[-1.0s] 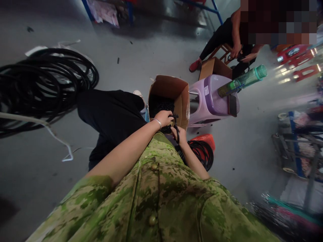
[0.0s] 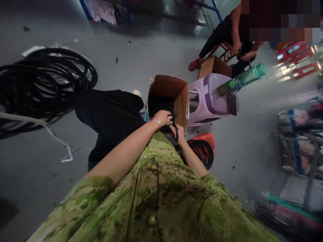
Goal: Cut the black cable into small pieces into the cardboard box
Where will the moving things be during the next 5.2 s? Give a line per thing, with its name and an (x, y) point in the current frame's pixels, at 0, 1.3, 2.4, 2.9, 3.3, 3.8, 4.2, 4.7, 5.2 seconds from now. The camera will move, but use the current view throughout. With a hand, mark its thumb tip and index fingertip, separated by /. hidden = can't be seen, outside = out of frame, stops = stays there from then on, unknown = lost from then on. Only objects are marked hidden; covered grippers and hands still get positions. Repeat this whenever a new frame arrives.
right hand: (170, 125)/(171, 130) (169, 124)/(171, 131) (171, 129)/(173, 133) (174, 128)/(176, 135) (174, 128)/(175, 134) (173, 127)/(173, 131) (172, 126)/(173, 130) (173, 125)/(174, 132) (171, 129)/(172, 136)

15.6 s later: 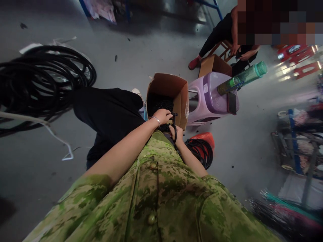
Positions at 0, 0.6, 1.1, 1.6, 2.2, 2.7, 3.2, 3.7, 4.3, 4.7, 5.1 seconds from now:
right hand: (170, 125)/(171, 132) (170, 125)/(171, 131) (170, 126)/(171, 132) (169, 125)/(171, 132) (170, 125)/(171, 131) (168, 125)/(170, 131) (172, 126)/(174, 133) (172, 127)/(174, 130) (173, 129)/(178, 136) (173, 124)/(175, 131) (171, 125)/(173, 132)

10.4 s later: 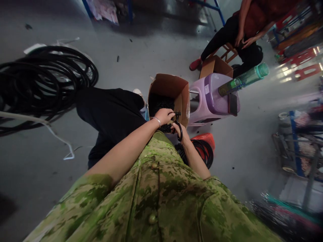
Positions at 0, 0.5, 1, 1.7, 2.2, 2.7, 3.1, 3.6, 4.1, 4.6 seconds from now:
black scissors: (178, 124) (178, 125) (176, 125) (177, 124) (178, 124) (176, 126) (177, 125) (176, 125) (173, 125) (172, 127)
right hand: (173, 123)/(172, 127) (173, 124)/(172, 128) (172, 124)/(171, 132) (172, 123)/(171, 129) (174, 122)/(171, 128) (171, 125)/(170, 133) (172, 123)/(170, 129) (173, 123)/(171, 130) (168, 125)/(169, 134) (168, 128)/(169, 135)

